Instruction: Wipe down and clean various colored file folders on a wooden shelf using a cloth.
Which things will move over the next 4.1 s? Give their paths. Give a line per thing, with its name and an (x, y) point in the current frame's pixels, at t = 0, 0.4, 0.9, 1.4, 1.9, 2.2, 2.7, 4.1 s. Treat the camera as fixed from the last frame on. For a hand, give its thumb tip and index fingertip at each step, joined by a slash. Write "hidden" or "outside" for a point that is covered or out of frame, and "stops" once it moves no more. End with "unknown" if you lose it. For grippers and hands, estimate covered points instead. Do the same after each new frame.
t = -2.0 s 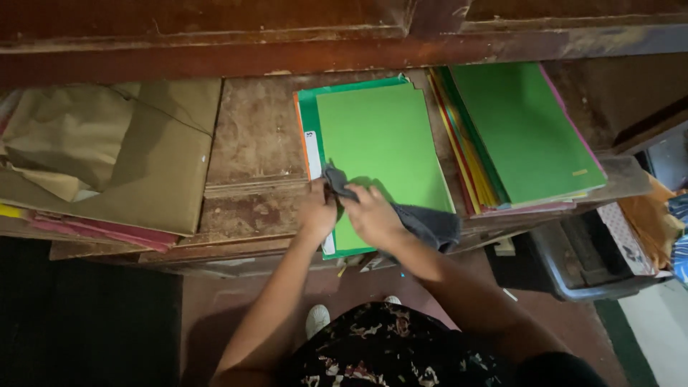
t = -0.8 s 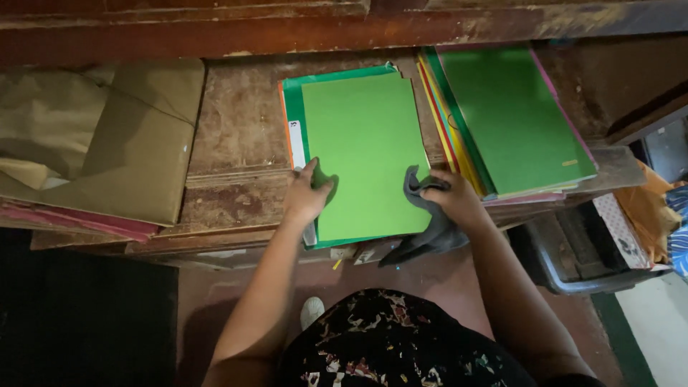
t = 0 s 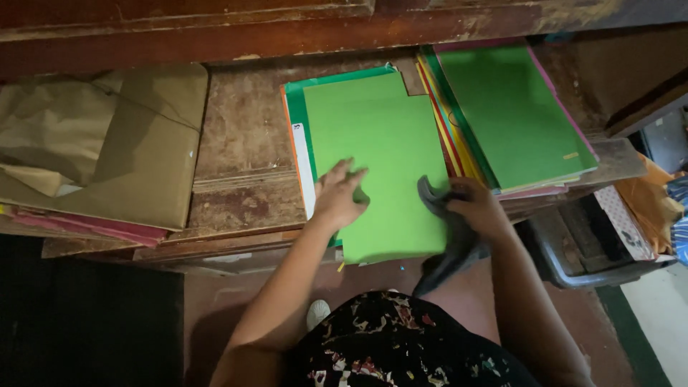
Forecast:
dark gray cloth: (454, 236) (500, 175) (440, 160) (404, 100) (419, 134) (406, 172) (408, 176) (444, 226)
light green folder: (389, 181) (394, 181) (385, 176) (386, 184) (384, 179) (382, 174) (383, 178) (354, 167)
left hand: (365, 203)/(364, 165) (370, 206)/(370, 179) (339, 187)/(354, 162) (357, 194)/(357, 168) (352, 195)/(347, 170) (345, 189)/(331, 172) (349, 189)/(343, 176) (387, 197)/(392, 174)
right hand: (446, 207)/(448, 181) (505, 132)/(499, 117) (400, 138)/(395, 112) (403, 125)/(396, 104) (416, 159)/(408, 134) (397, 200)/(386, 170) (400, 196)/(390, 174) (452, 191)/(452, 172)

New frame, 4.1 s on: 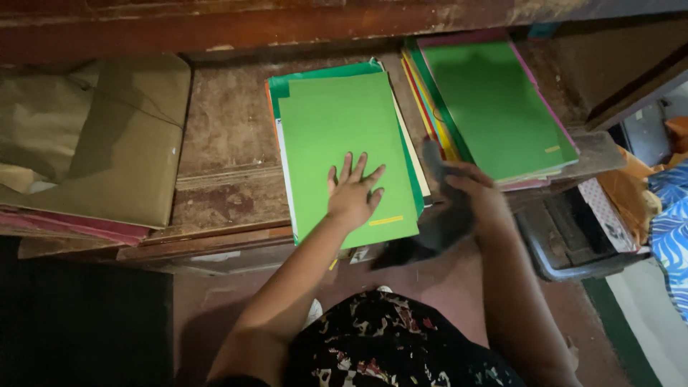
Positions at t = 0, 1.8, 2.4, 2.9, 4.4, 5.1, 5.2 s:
dark gray cloth: (439, 220) (420, 191) (413, 178) (472, 166) (440, 199) (521, 187) (520, 188)
light green folder: (346, 163) (380, 185) (371, 188) (352, 141) (358, 137) (480, 113) (483, 114)
left hand: (381, 192)/(385, 170) (340, 178)/(330, 165) (328, 176)/(319, 162) (304, 146)/(298, 138) (323, 175)/(317, 158) (450, 148)/(431, 112) (451, 149)/(435, 111)
right hand: (445, 185)/(445, 166) (351, 172)/(343, 173) (357, 160)/(335, 147) (487, 116)/(475, 91) (447, 171)/(453, 153) (539, 143)/(547, 141) (539, 141)/(549, 141)

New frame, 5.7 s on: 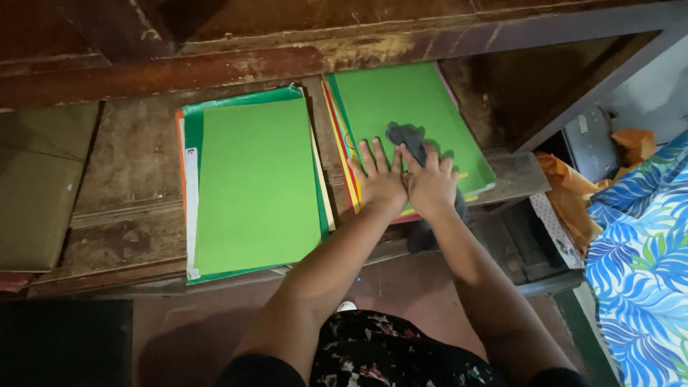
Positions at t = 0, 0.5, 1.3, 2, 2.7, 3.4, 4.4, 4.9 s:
dark gray cloth: (419, 153) (416, 156) (321, 237) (353, 211) (332, 134) (340, 240) (350, 280) (354, 275)
light green folder: (409, 129) (403, 138) (407, 148) stops
light green folder: (258, 185) (258, 185) (290, 187) (284, 191) (285, 197) (290, 196) (277, 203) (273, 210)
left hand: (406, 175)/(398, 150) (359, 193)/(363, 187) (264, 218)/(236, 204) (263, 221)/(237, 202) (261, 228)/(251, 190) (262, 227)/(255, 187) (310, 227)/(302, 203) (350, 250)/(324, 212)
right hand: (410, 177)/(403, 150) (420, 179)/(406, 156) (280, 219)/(252, 204) (313, 192)/(298, 170) (321, 154)/(332, 153) (303, 228)/(293, 213) (366, 247)/(361, 245) (367, 240)/(360, 219)

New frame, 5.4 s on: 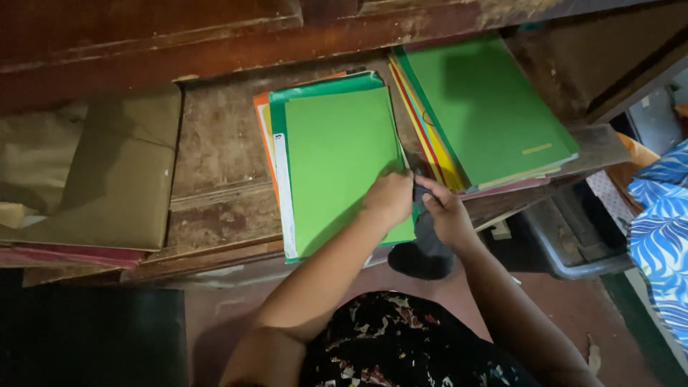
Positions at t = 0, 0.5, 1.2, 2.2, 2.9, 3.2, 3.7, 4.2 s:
dark gray cloth: (424, 239) (434, 219) (387, 176) (387, 183) (428, 198) (360, 181) (394, 187) (406, 192)
light green folder: (346, 170) (363, 129) (361, 159) (363, 160) (339, 182) (347, 184) (352, 186) (353, 180)
left hand: (404, 193)/(406, 180) (317, 153)/(318, 125) (342, 210)/(319, 177) (328, 201)/(318, 174) (284, 161)/(290, 155) (335, 167)/(331, 144) (332, 176)/(338, 146) (333, 169)/(330, 145)
right hand: (425, 194)/(415, 177) (445, 180)/(435, 158) (388, 187)/(375, 169) (392, 197)/(382, 182) (423, 169)/(426, 145) (355, 189)/(358, 174) (377, 168)/(363, 144) (384, 178)/(359, 156)

